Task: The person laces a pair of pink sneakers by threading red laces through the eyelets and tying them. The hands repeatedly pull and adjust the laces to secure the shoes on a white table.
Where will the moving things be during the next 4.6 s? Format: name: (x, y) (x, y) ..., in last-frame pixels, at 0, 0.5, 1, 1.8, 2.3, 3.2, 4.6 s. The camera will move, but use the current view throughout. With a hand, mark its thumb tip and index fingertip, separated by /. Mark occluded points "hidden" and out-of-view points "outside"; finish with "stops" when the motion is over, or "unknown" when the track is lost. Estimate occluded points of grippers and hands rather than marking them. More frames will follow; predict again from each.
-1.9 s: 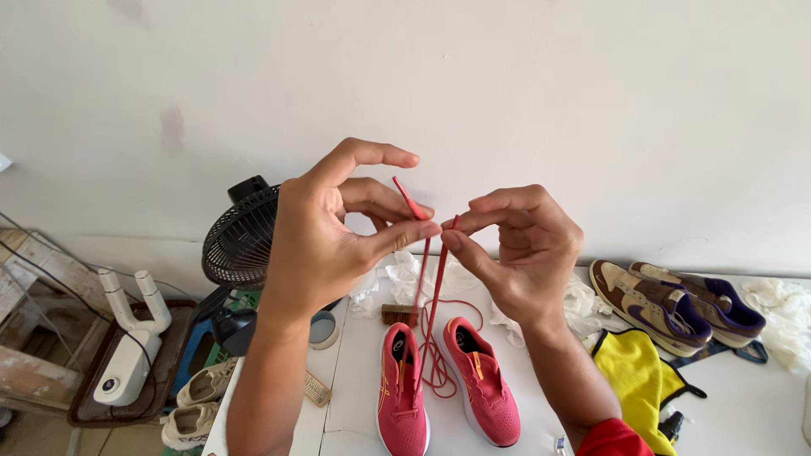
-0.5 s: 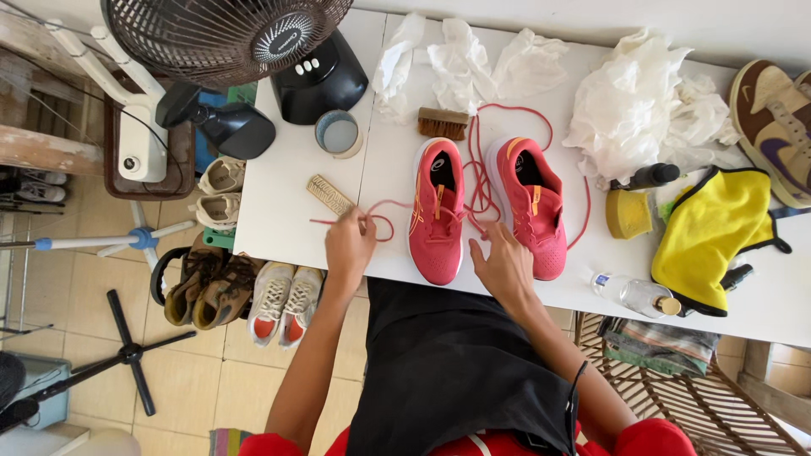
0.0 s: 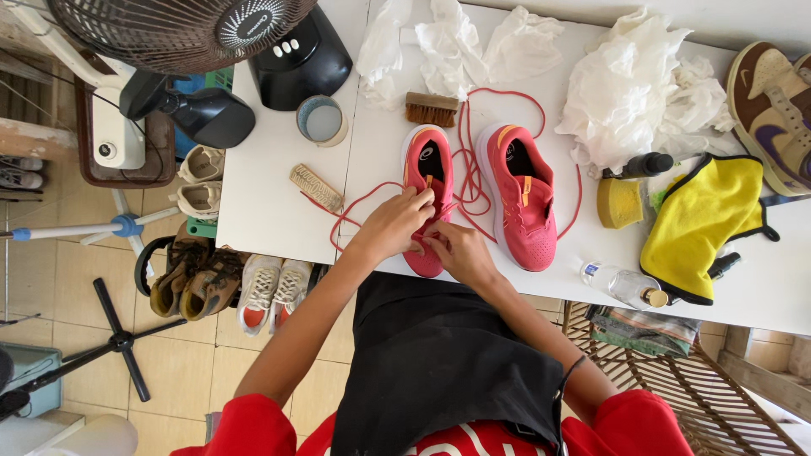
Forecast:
red shoelace: (355, 209) (353, 208) (356, 206) (355, 207) (394, 214) (423, 244) (451, 275)
left hand: (419, 253)/(426, 216) (425, 248)/(421, 218) (433, 225)/(431, 222) (430, 213)/(431, 208) (410, 230)/(410, 205) (426, 262)/(416, 251) (410, 274)/(430, 268)
right hand: (428, 242)/(427, 234) (436, 242)/(439, 235) (440, 240)/(440, 228) (435, 257)/(451, 231) (438, 237)/(440, 233) (433, 258)/(437, 256) (464, 281)/(456, 281)

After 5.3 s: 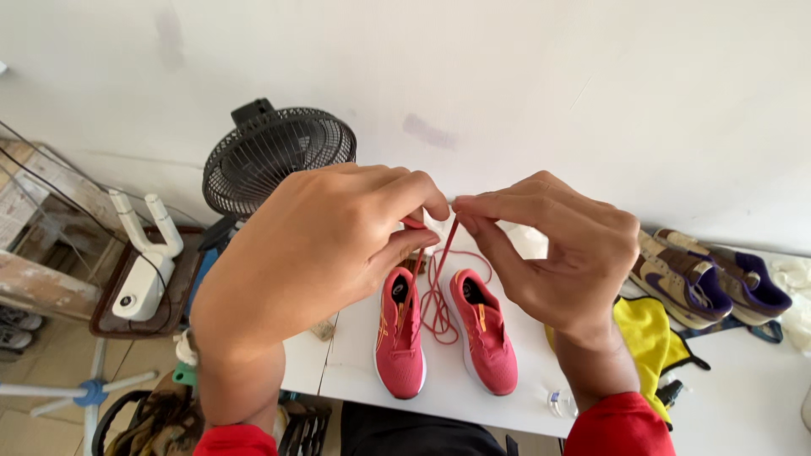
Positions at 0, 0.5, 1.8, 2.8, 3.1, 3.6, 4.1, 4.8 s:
red shoelace: (431, 272) (443, 260) (409, 360) (412, 339) (412, 346) (411, 343) (415, 342) (404, 338)
left hand: (430, 239)/(422, 220) (467, 215)/(440, 180) (398, 361)/(385, 349) (369, 335)/(393, 322) (397, 365)/(404, 339) (407, 335)/(404, 325) (406, 336)/(406, 334) (396, 353)/(389, 353)
right hand: (464, 204)/(464, 203) (472, 197)/(533, 149) (424, 387)/(429, 386) (400, 357)/(401, 349) (403, 356)/(404, 350) (413, 358)/(417, 344) (412, 365)/(421, 346) (412, 332)/(422, 326)

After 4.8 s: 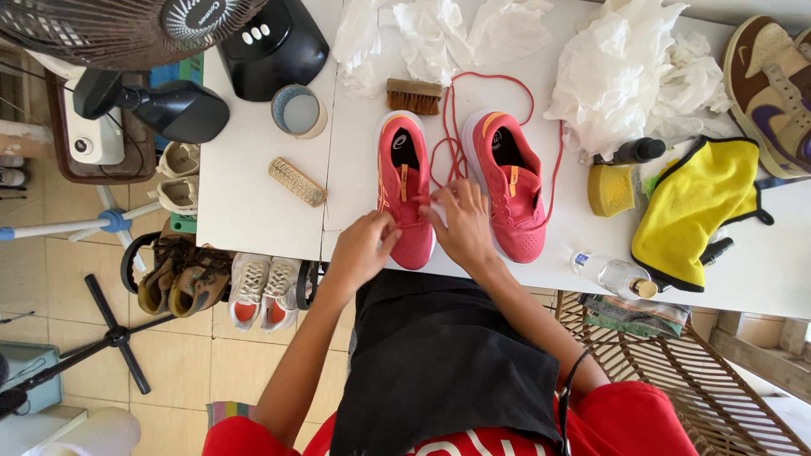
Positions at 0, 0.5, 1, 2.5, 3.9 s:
red shoelace: (412, 215) (410, 230) (448, 351) hidden (405, 226)
left hand: (403, 234)/(394, 234) (370, 251)/(377, 254) (326, 311)/(349, 336) unknown
right hand: (422, 209)/(434, 199) (446, 267)/(449, 271) (540, 314)/(510, 334) unknown

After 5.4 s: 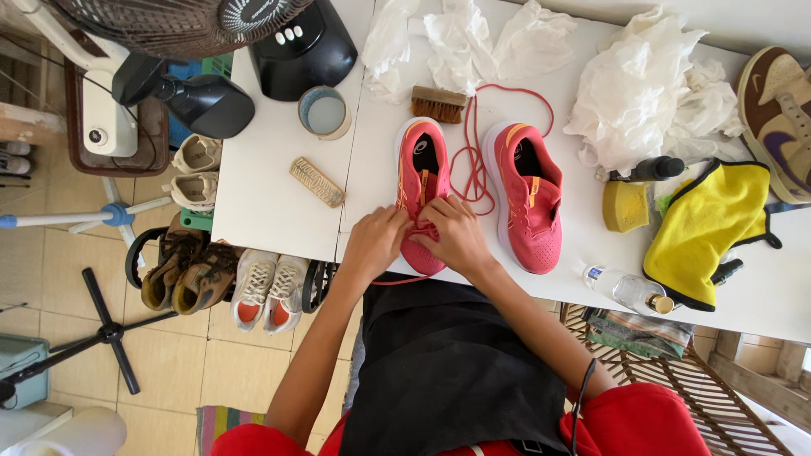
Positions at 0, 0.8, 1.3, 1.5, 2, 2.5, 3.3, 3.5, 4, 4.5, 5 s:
red shoelace: (418, 232) (417, 225) (414, 220) (414, 221) (423, 226) (434, 238) (412, 230) (383, 204) (428, 226) (428, 218) (441, 220)
left hand: (410, 225)/(404, 227) (409, 224)/(408, 218) (399, 220)/(401, 214) (394, 226)/(399, 216) (402, 215)/(403, 212) (436, 269)/(434, 264) (369, 230)/(367, 229) (440, 252)/(449, 231) (437, 216)/(430, 213) (439, 206)/(437, 215) (438, 214)/(439, 216)
right hand: (414, 235)/(422, 222) (429, 217)/(428, 217) (435, 210)/(413, 197) (423, 221)/(418, 211) (454, 233)/(455, 239) (457, 267)/(460, 286) (463, 239)/(464, 257) (439, 240)/(442, 254) (449, 190)/(440, 184) (461, 212)/(464, 190) (450, 222)/(454, 211)

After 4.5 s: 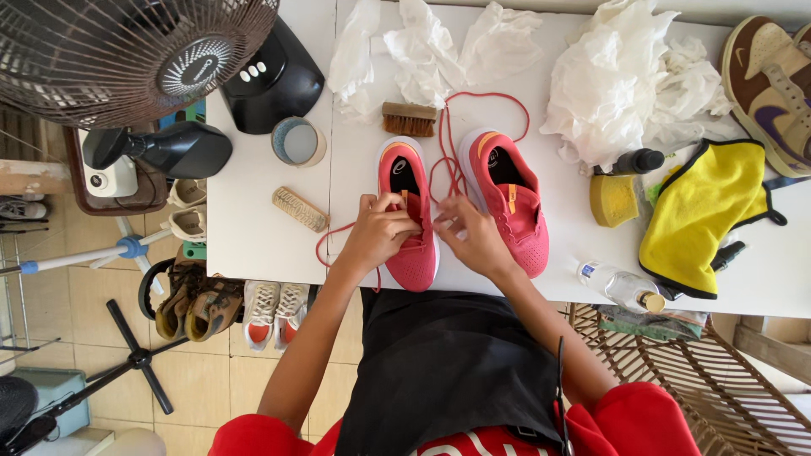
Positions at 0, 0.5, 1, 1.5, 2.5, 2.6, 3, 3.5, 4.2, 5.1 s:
red shoelace: (408, 238) (420, 239) (420, 238) (441, 248) (421, 249) (427, 255) (417, 254) (410, 252) (432, 346) outside
left hand: (417, 226)/(416, 234) (418, 233)/(418, 236) (419, 236)/(420, 232) (419, 251)/(416, 241) (406, 264)/(411, 238) (405, 264)/(408, 244) (412, 235)/(417, 226) (385, 246)/(384, 257) (348, 387)/(373, 412) unknown
right hand: (439, 230)/(440, 208) (430, 240)/(433, 230) (430, 238)/(431, 231) (534, 251)/(530, 244) (425, 254)/(435, 254) (443, 274)/(451, 277) (425, 259)/(434, 245) (433, 247)/(438, 247) (457, 378)/(442, 365) unknown

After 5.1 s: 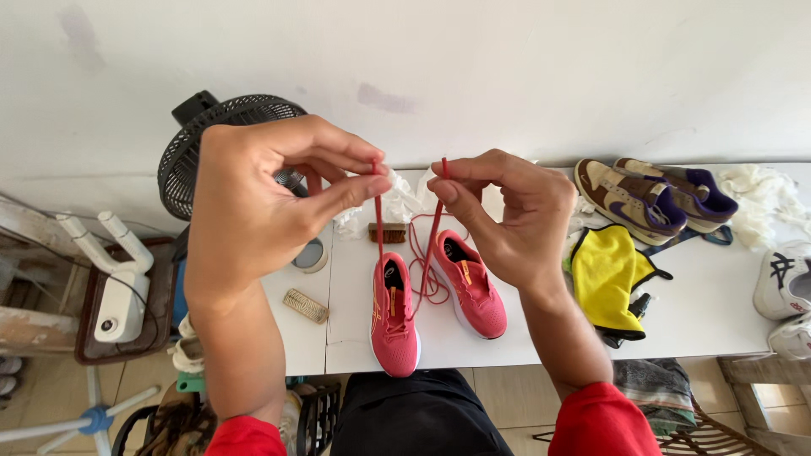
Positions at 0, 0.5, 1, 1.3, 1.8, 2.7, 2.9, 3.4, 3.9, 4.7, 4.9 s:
red shoelace: (408, 272) (408, 286) (376, 362) (400, 319) (403, 326) (400, 325) (397, 319) (387, 320) (387, 314) (394, 271) (394, 264)
left hand: (396, 185)/(377, 167) (402, 214)/(395, 190) (195, 344)/(189, 345) (361, 323)/(366, 312) (393, 326)/(394, 325) (392, 323)/(395, 316) (385, 321)/(394, 306) (366, 319)/(365, 332) (344, 328)/(343, 337) (403, 211)/(386, 189) (402, 203)/(384, 177)
right hand: (435, 183)/(441, 171) (456, 177)/(463, 176) (453, 277)/(448, 271) (421, 352)/(419, 336) (400, 338)/(402, 334) (401, 346)/(403, 319) (396, 340)/(397, 316) (404, 321)/(411, 321) (412, 317)/(409, 317) (430, 209)/(433, 204) (434, 188)/(452, 183)

